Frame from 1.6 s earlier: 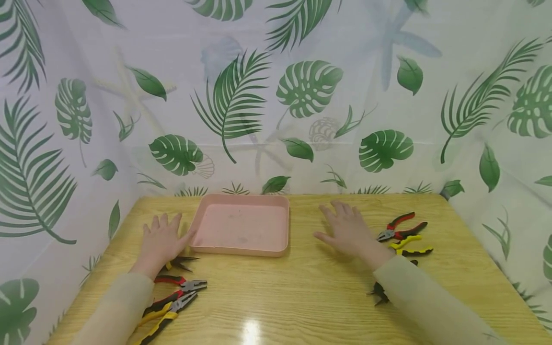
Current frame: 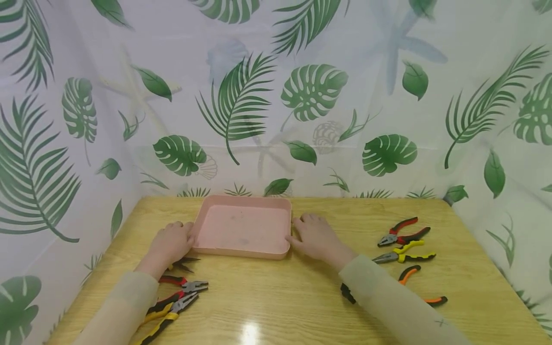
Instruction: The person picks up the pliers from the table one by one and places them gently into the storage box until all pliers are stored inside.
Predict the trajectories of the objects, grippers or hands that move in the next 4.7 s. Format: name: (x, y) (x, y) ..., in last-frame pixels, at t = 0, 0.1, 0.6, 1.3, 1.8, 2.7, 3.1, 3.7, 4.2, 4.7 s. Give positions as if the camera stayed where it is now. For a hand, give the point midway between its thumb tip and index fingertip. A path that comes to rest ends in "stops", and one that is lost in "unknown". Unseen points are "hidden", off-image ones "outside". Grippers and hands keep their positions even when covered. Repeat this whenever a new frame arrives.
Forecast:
pink plastic tray: (243, 227) (244, 227) (249, 228) (255, 229) (260, 231) (268, 235) (273, 237) (278, 240) (283, 242) (286, 245)
left hand: (209, 226) (209, 226) (213, 228) (218, 232) (220, 235) (229, 236) (232, 237) (238, 236) (242, 240) (243, 243)
right hand: (298, 225) (299, 225) (305, 224) (311, 227) (315, 229) (325, 235) (329, 237) (333, 240) (340, 245) (342, 247)

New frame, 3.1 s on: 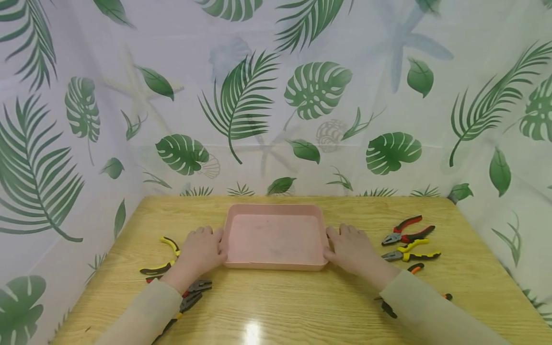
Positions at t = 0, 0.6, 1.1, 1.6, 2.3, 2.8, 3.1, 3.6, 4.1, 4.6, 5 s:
pink plastic tray: (276, 237) (281, 240) (286, 241) (290, 244) (296, 245) stops
left hand: (235, 237) (241, 236) (245, 239) (246, 242) (251, 245) (254, 245) (253, 248) (252, 249) (253, 246) (252, 246) (248, 244)
right hand: (332, 236) (337, 239) (343, 244) (346, 247) (351, 247) (353, 247) (352, 244) (351, 240) stops

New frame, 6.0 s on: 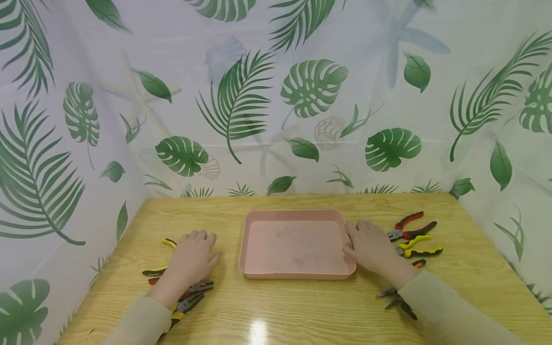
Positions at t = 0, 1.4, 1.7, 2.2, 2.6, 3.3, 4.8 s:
left hand: (231, 239) (200, 245) (196, 244) (189, 242) (189, 243) (191, 245) (195, 254)

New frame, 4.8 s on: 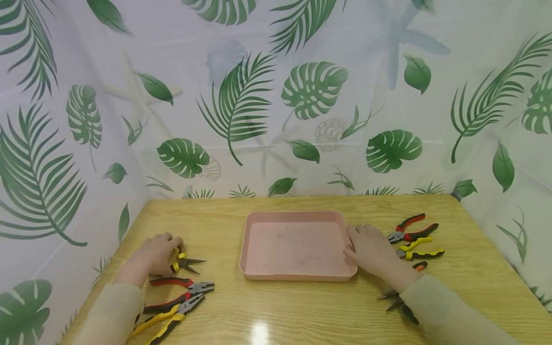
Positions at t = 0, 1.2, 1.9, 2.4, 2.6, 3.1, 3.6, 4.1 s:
yellow and black needle-nose pliers: (179, 262) (186, 256) (191, 251) (196, 247) (199, 245) (202, 246) (205, 241) (215, 236)
left hand: (196, 256) (203, 251) (208, 245) (213, 241) (214, 239) (217, 239) (220, 234) (229, 230)

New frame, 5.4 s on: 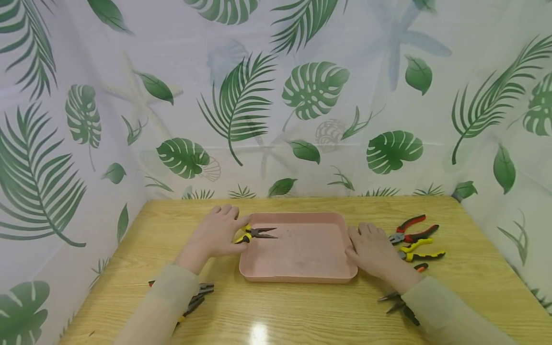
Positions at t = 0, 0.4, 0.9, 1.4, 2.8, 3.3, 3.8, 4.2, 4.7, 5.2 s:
yellow and black needle-nose pliers: (247, 233) (255, 231) (265, 231) (276, 233) (291, 235) (292, 226) (297, 227) (297, 234) stops
left hand: (261, 227) (267, 227) (275, 227) (284, 229) (300, 229) (301, 220) (304, 222) (312, 218) stops

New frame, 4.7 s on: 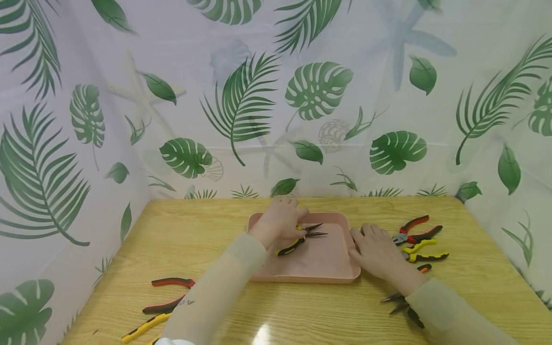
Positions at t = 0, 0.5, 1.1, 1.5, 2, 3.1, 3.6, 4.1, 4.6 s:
left hand: (313, 218) (312, 220) (307, 219) (304, 219) (298, 219) (283, 220) (279, 222) (277, 222) (270, 226)

